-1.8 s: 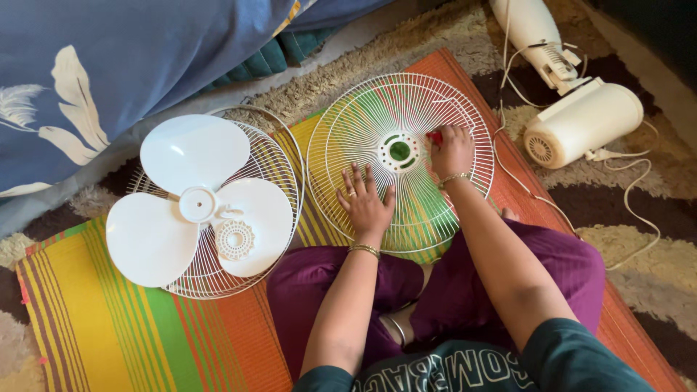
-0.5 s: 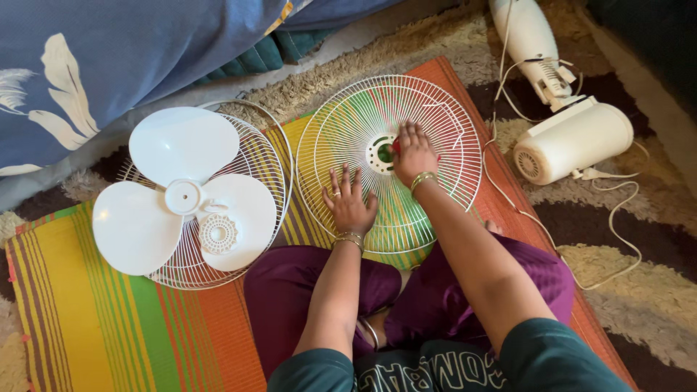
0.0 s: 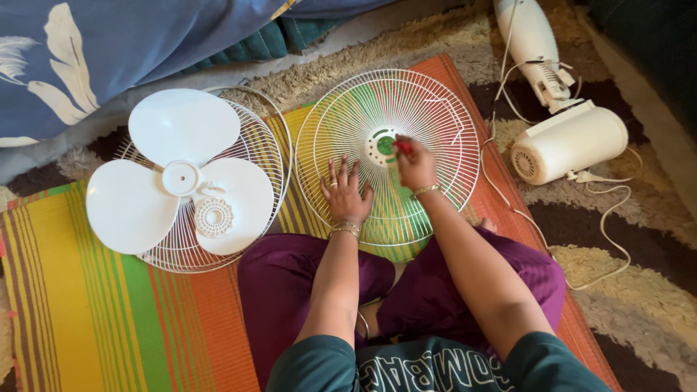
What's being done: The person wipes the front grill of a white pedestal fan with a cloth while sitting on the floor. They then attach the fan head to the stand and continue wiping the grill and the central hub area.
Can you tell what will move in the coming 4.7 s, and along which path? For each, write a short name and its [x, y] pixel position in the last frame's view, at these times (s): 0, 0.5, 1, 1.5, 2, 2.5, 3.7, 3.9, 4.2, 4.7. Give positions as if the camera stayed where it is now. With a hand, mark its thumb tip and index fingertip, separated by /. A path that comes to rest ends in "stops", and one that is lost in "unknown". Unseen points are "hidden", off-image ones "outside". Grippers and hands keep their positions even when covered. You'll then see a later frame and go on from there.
red patterned cloth: [403, 146] [360, 159] [405, 133] [365, 149] [409, 138] [370, 139] [346, 162] [352, 171] [396, 187] [505, 182]
left hand: [366, 182]/[356, 161] [362, 181]/[340, 159] [360, 185]/[354, 163] [360, 188]/[355, 165] [358, 187]/[354, 165] [358, 189]/[354, 167] [359, 182]/[334, 160] [357, 187]/[339, 159] [357, 187]/[346, 160] [358, 186]/[352, 164]
right hand: [396, 152]/[397, 140] [360, 167]/[363, 137] [410, 140]/[408, 128] [369, 152]/[365, 147] [410, 150]/[409, 143] [374, 146]/[371, 136] [348, 162]/[346, 143] [357, 175]/[346, 155] [393, 189]/[385, 180] [500, 194]/[512, 181]

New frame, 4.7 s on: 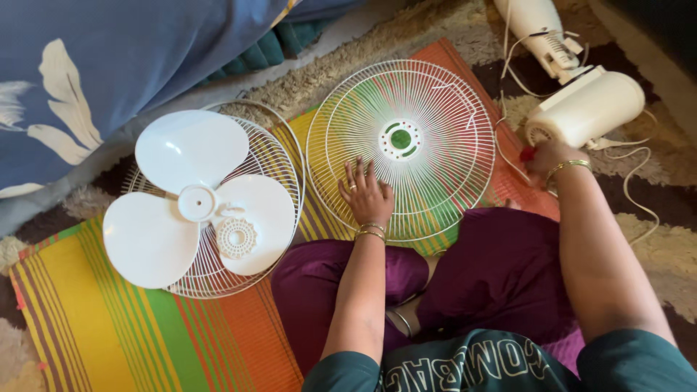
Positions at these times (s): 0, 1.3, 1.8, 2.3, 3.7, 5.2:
white wire fan grill with perforated hub: [401, 148] [407, 141] [405, 147] [315, 122] [259, 169] [254, 177]
red patterned cloth: [528, 156] [552, 198] stops
left hand: [379, 182]/[369, 161] [320, 174]/[297, 187] [315, 177]/[321, 178] [233, 202]/[236, 194] [202, 232]/[178, 245] [424, 218]/[392, 184]
right hand: [524, 169]/[533, 154] [481, 124]/[504, 119] [480, 125]/[497, 120] [473, 152]/[483, 136] [454, 182]/[452, 169] [638, 75]/[637, 90]

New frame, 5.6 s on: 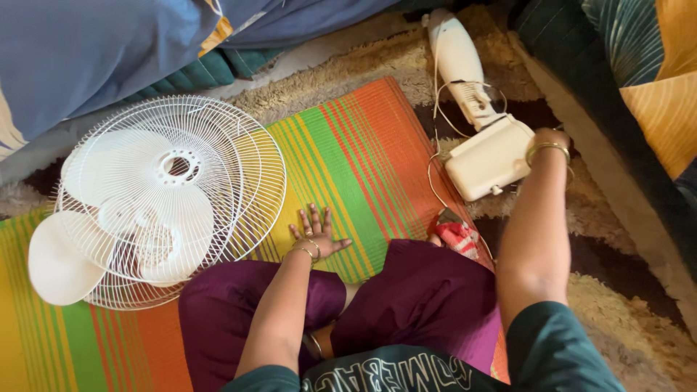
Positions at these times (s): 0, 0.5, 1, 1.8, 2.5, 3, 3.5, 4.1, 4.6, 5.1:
white fan motor and stand body: [482, 120] [426, 121] [387, 141] [312, 195] [297, 219] [293, 228] [291, 200] [281, 225] [267, 209] [275, 198]
left hand: [351, 241]/[327, 207] [348, 237]/[326, 202] [347, 236]/[326, 203] [336, 230]/[328, 200] [325, 223]/[337, 216] [319, 223]/[336, 208] [310, 200]/[337, 195] [308, 222]/[323, 205] [293, 197]/[314, 191] [294, 191]/[312, 183]
right hand: [538, 124]/[546, 133] [458, 124]/[469, 129] [431, 158]/[438, 161] [343, 199]/[367, 200] [309, 261]/[337, 260] [318, 305]/[342, 289] [316, 234]/[339, 232] [313, 278]/[333, 283] [301, 250]/[319, 253] [304, 242]/[322, 198]

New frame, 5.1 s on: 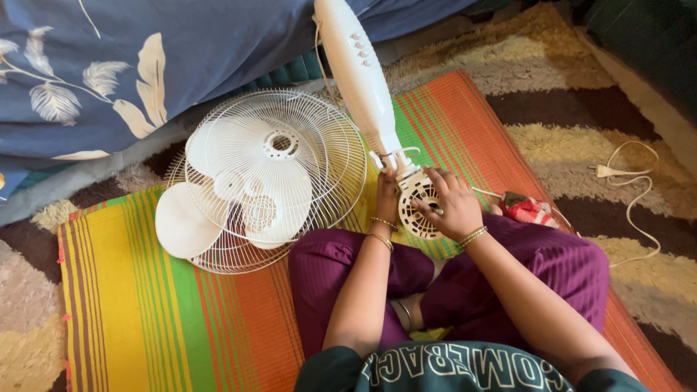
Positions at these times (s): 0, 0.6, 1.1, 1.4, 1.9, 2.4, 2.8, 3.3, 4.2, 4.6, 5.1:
white fan motor and stand body: [393, 159] [398, 159] [399, 160] [391, 151] [400, 167] [382, 149] [384, 170] stops
left hand: [387, 170]/[397, 167] [386, 169]/[404, 167] [377, 172]/[376, 163] [406, 195]/[422, 179] outside [430, 172]/[436, 168] [384, 189]/[388, 178] [391, 186]/[385, 171] [270, 194]/[226, 213] [255, 213]/[244, 231] [241, 208]/[250, 195]
right hand: [412, 203]/[427, 165] [409, 202]/[429, 169] [409, 202]/[433, 162] [418, 197]/[434, 166] [419, 199]/[437, 174] [418, 214]/[432, 180] [411, 209]/[424, 181] [405, 203]/[420, 176] [402, 214]/[413, 179] [404, 213]/[414, 180] [408, 213]/[418, 181]

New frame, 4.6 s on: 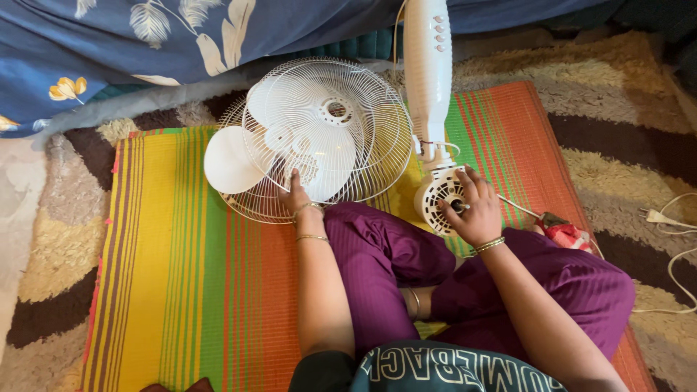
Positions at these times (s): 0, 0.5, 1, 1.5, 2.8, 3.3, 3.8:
white wire fan grill with perforated hub: [327, 131] [332, 129] [320, 122] [300, 121] [479, 219] [459, 206] [447, 193]
white fan motor and stand body: [432, 149] [436, 151] [439, 149] [446, 151] [423, 137] stops
left hand: [297, 170]/[282, 186] [289, 159]/[298, 151] [299, 161]/[306, 151] [284, 199]/[287, 180] [407, 335]/[412, 330] [385, 299]/[392, 294] [390, 305]/[400, 262]
right hand: [441, 202]/[460, 171] [445, 203]/[463, 174] [449, 202]/[467, 172] [453, 207]/[474, 175] [653, 226]/[621, 179] [595, 225]/[594, 185] [579, 211]/[583, 195]

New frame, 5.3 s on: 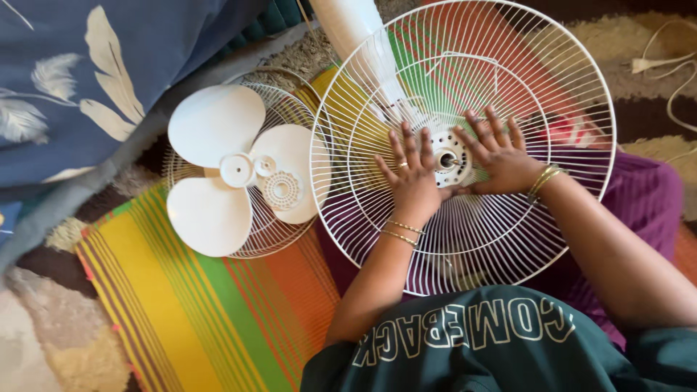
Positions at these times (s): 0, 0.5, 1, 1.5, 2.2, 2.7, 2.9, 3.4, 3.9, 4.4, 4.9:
white wire fan grill with perforated hub: [460, 149] [446, 153] [434, 156] [431, 160] [438, 161] [443, 159] [444, 161] [447, 161] [448, 157] [446, 162] [445, 165]
red patterned cloth: [570, 131] [570, 131] [562, 136] [554, 141] outside [476, 72] [441, 75] [435, 136] [431, 69] [422, 115] [418, 33]
left hand: [467, 190]/[420, 127] [452, 196]/[432, 127] [457, 196]/[419, 131] [449, 200]/[411, 133] [451, 198]/[415, 130] [447, 203]/[422, 129] [450, 203]/[423, 129] [454, 201]/[404, 125] [456, 194]/[405, 128] [445, 163]/[403, 131] [440, 160]/[403, 126]
right hand: [460, 193]/[458, 125] [450, 199]/[456, 129] [551, 146]/[537, 104] [554, 150]/[575, 124] [669, 88]/[696, 65] [480, 96]/[496, 74] [439, 107]/[440, 67] [453, 154]/[435, 140] [448, 95]/[433, 56] [438, 130]/[432, 118] [429, 60]/[420, 41]

